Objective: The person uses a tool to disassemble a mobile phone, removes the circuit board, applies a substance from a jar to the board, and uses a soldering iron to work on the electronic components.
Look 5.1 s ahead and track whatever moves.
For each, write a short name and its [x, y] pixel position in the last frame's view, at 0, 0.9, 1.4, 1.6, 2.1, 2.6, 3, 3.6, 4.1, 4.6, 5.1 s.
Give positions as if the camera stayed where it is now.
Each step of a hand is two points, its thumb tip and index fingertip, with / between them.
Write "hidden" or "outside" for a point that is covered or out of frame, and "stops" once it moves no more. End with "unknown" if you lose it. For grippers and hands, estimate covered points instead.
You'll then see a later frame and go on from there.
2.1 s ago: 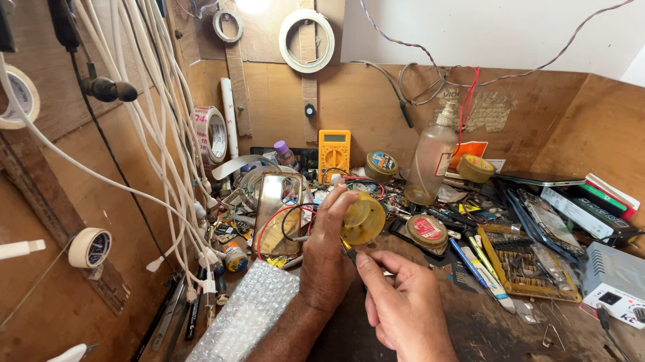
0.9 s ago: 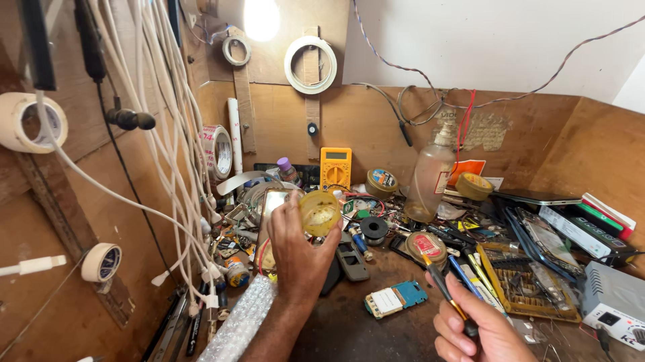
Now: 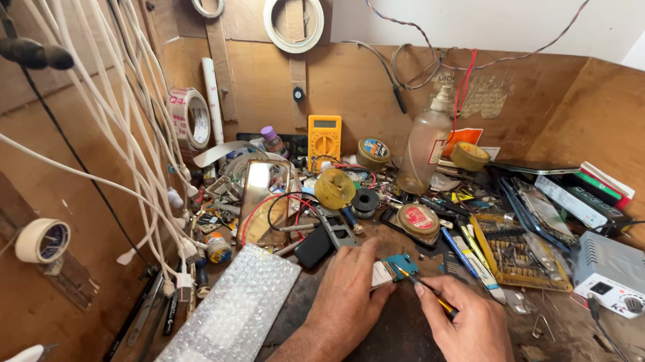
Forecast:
thin black and yellow hand tool: [429, 293] [420, 298] [415, 284] [411, 286] [412, 284] [414, 287] [421, 290] [418, 293] [423, 293] [434, 281] [418, 278]
blue and white phone circuit board: [392, 269] [389, 268] [384, 263] [383, 264] [383, 265] [383, 263] [382, 264] [383, 265] [382, 265] [383, 261] [381, 256]
left hand: [389, 287]/[377, 242] [383, 285]/[364, 234] [378, 277]/[359, 229] [377, 277]/[359, 229] [377, 279]/[358, 231] [376, 278]/[358, 230] [376, 278]/[358, 230] [377, 278]/[358, 231] [378, 278]/[358, 231] [377, 274]/[359, 229] [376, 267]/[357, 225]
right hand: [420, 287]/[425, 281] [413, 300]/[420, 285] [404, 285]/[413, 273] [405, 289]/[416, 277] [405, 287]/[411, 273] [407, 290]/[412, 276] [412, 292]/[420, 279] [407, 293]/[413, 278] [412, 293]/[419, 280] [424, 278]/[429, 272] [414, 273]/[416, 267]

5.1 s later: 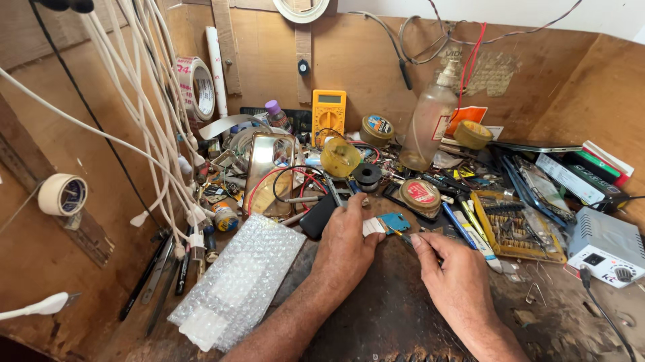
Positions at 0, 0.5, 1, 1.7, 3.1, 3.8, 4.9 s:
thin black and yellow hand tool: [419, 246] [422, 248] [412, 236] [410, 240] [407, 242] [409, 234] [410, 237]
right hand: [415, 241]/[418, 236] [416, 250]/[417, 238] [405, 235]/[407, 224] [405, 242]/[408, 229] [401, 244]/[405, 232] [401, 237]/[405, 223] [402, 239]/[407, 225]

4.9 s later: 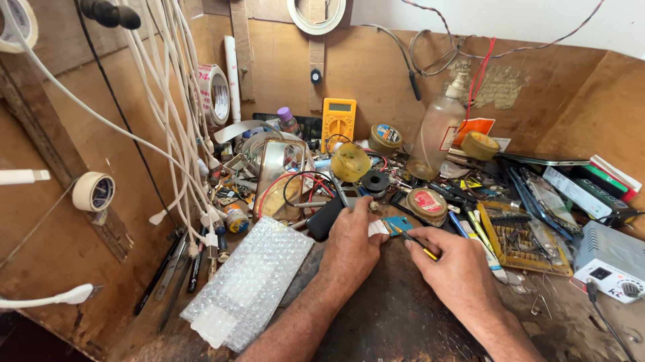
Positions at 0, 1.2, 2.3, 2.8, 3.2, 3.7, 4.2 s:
thin black and yellow hand tool: [417, 244] [422, 256] [420, 250] [417, 258] [415, 253] [435, 241] [445, 233]
left hand: [382, 236]/[369, 198] [381, 235]/[370, 198] [383, 238]/[370, 199] [383, 237]/[370, 199] [382, 235]/[368, 198] [384, 229]/[367, 193] [366, 180]/[340, 137]
right hand: [410, 246]/[415, 233] [413, 256]/[418, 244] [414, 252]/[417, 238] [412, 266]/[411, 245] [410, 256]/[414, 240] [435, 242]/[443, 222] [448, 240]/[450, 220]

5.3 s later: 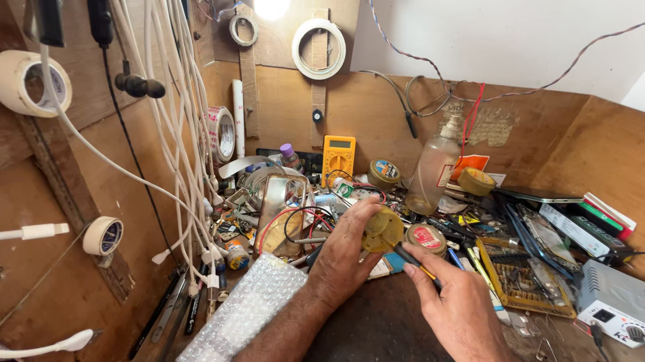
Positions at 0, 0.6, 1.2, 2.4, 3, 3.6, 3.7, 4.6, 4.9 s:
translucent yellow flux jar: [380, 228] [383, 229] [384, 232] [391, 235] [394, 237] [393, 236] [392, 236] [375, 221] [371, 216]
thin black and yellow hand tool: [415, 263] [407, 259] [415, 259] [426, 264] [429, 268] [423, 266] [421, 268] [429, 272] [447, 273]
left hand: [384, 250]/[377, 205] [380, 253]/[380, 207] [383, 252]/[382, 208] [378, 258]/[395, 216] [376, 255]/[396, 219] [375, 253]/[395, 217] [375, 253]/[393, 217] [383, 245]/[364, 197] [385, 233]/[358, 195]
right hand: [407, 267]/[408, 246] [397, 263]/[398, 244] [405, 263]/[406, 248] [416, 265]/[419, 249] [418, 272]/[415, 259] [416, 274]/[413, 259] [414, 275]/[412, 262] [445, 276]/[451, 289] [458, 267]/[444, 273]

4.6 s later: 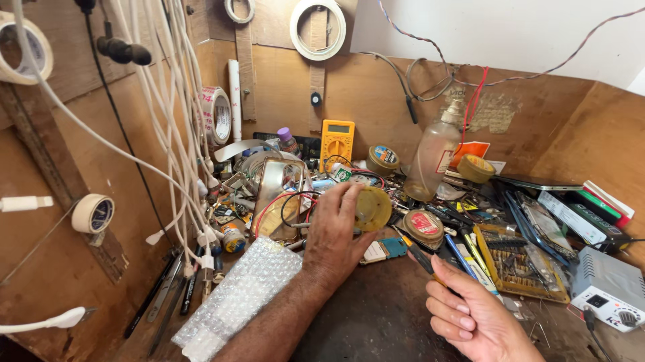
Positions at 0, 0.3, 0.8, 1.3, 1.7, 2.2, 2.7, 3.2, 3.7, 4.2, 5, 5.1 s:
translucent yellow flux jar: [370, 209] [365, 205] [401, 181] [398, 193] stops
thin black and yellow hand tool: [423, 260] [441, 262] [449, 258] [446, 255] [419, 269] [415, 270] [412, 278] [419, 286] [416, 278] [416, 281] [413, 275] [413, 274]
left hand: [378, 234]/[358, 184] [380, 221]/[353, 183] [408, 192]/[391, 170] [395, 209]/[387, 180] [380, 260]/[373, 227] [377, 262]/[369, 227] [375, 261]/[366, 226] stops
right hand: [439, 265]/[444, 277] [452, 256]/[438, 262] [460, 255]/[431, 255] [462, 262]/[439, 261] [415, 264]/[418, 262] [410, 267]/[413, 261] [404, 283]/[407, 264] [411, 289]/[416, 271] [411, 276]/[417, 270] [412, 279]/[418, 276] [421, 268]/[422, 292] [424, 270]/[423, 299]

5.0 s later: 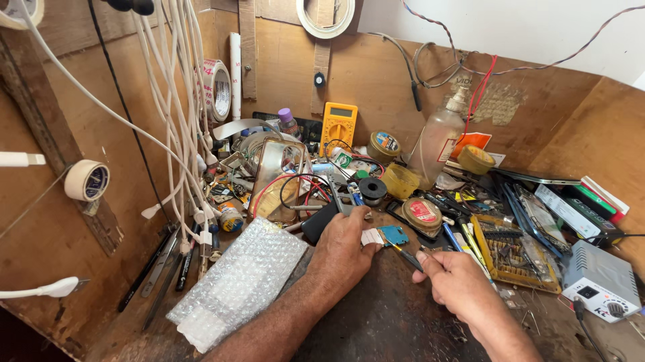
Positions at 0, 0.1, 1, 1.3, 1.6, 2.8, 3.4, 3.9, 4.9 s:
thin black and yellow hand tool: [412, 261] [413, 260] [407, 260] [432, 243] [447, 228] hidden hidden hidden hidden
right hand: [421, 255]/[420, 278] [423, 257]/[421, 285] [419, 256]/[417, 283] [436, 251]/[441, 271] [448, 231]/[461, 244] [401, 248]/[400, 230] [405, 243]/[405, 234] [400, 246]/[392, 231] [404, 246]/[401, 238]

